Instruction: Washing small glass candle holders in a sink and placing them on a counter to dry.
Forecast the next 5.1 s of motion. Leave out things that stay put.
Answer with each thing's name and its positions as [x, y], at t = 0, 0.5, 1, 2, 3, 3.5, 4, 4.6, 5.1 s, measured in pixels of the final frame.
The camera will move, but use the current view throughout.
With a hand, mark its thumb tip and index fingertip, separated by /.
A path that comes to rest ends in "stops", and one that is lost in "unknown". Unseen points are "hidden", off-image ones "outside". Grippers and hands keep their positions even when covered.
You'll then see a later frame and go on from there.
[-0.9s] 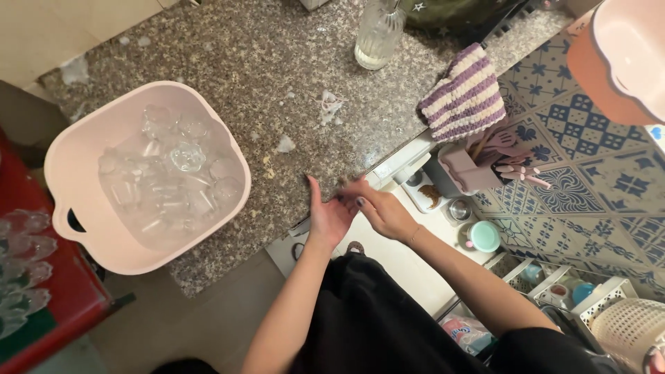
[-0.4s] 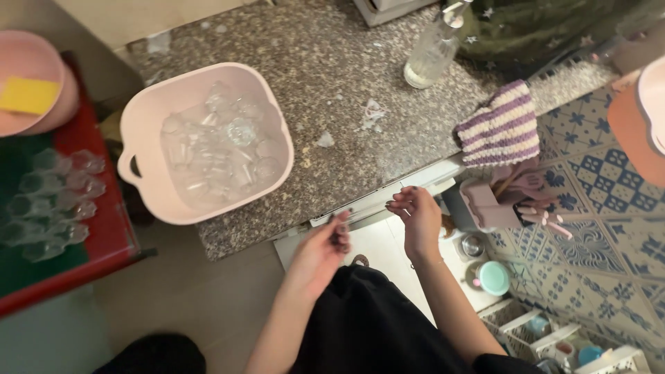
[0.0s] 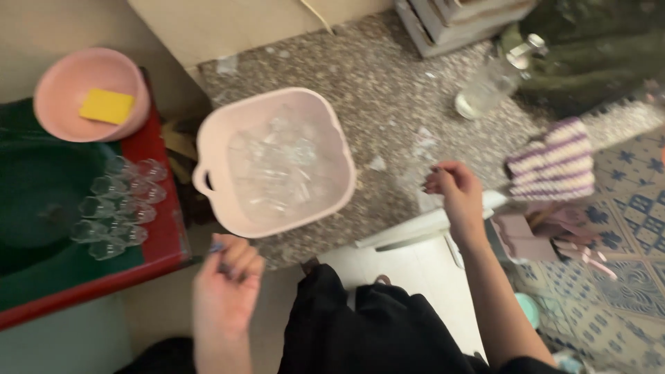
small clear glass candle holder: [152, 170] [152, 170] [152, 170] [152, 170] [152, 170] [152, 170] [142, 135] [108, 136] [112, 142]
left hand: [222, 238]/[227, 246] outside outside outside outside [18, 126]/[38, 124] [68, 114]/[79, 107] [58, 122]/[42, 85] [68, 132]/[68, 92]
right hand: [439, 173]/[434, 169] [201, 198]/[192, 200] outside outside [124, 158]/[126, 138] [156, 150]/[132, 128] [138, 153]/[131, 129] [71, 141]/[90, 117] [84, 151]/[106, 132]

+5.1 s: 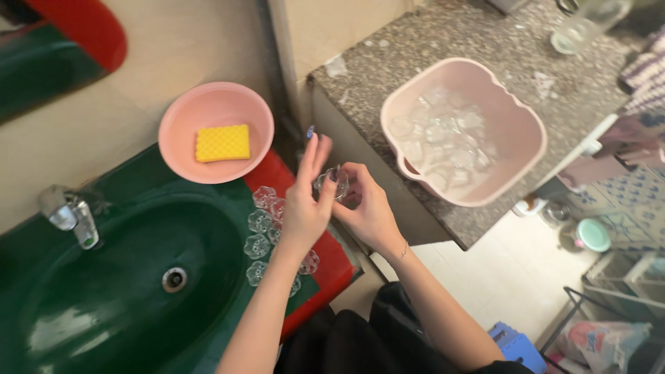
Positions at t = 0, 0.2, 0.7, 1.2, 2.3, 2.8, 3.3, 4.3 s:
small clear glass candle holder: [334, 184] [346, 194] [491, 207] [528, 185] hidden hidden hidden hidden
left hand: [332, 178]/[317, 139] [336, 171]/[335, 141] [325, 186]/[323, 165] [352, 207]/[347, 194] [411, 268]/[408, 258] [397, 265]/[397, 262] [359, 248]/[357, 243] [334, 193]/[358, 193]
right hand: [328, 199]/[339, 172] [333, 210]/[349, 182] [473, 221]/[500, 194] [510, 182]/[536, 168] [453, 298]/[453, 297] [441, 311]/[442, 310] [359, 243]/[361, 242] [326, 205]/[328, 201]

